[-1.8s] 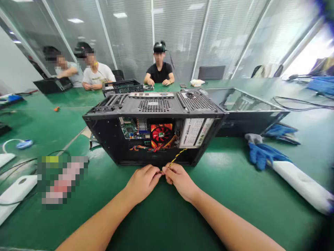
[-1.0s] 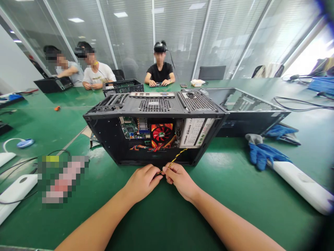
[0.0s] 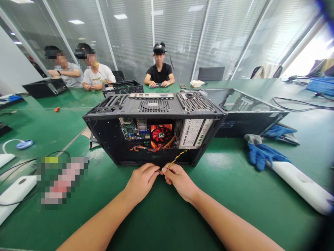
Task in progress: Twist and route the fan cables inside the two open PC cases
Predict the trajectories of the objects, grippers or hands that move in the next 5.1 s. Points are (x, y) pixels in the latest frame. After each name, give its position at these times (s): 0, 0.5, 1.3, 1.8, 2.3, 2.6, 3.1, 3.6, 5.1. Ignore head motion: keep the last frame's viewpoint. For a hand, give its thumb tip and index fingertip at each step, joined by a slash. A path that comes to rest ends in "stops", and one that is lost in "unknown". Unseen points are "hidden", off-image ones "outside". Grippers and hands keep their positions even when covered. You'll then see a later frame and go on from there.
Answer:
left hand: (158, 173)/(161, 169) (158, 171)/(160, 176) stops

